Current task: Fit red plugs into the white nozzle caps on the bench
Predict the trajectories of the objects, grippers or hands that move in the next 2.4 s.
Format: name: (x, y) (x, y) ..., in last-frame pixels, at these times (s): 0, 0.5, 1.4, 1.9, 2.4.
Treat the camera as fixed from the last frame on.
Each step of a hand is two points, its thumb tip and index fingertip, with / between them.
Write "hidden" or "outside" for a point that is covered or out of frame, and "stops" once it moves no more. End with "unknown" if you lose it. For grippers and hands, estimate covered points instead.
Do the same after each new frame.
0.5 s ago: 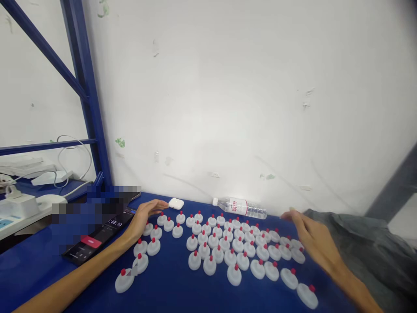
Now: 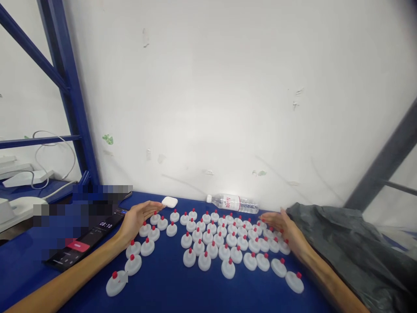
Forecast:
left hand: (152, 197)/(161, 206) (155, 201)/(163, 207) (156, 200)/(166, 207) (157, 201)/(165, 206) (160, 201)/(166, 201)
right hand: (278, 206)/(262, 217) (280, 209)/(259, 215) (271, 211)/(253, 217) stops

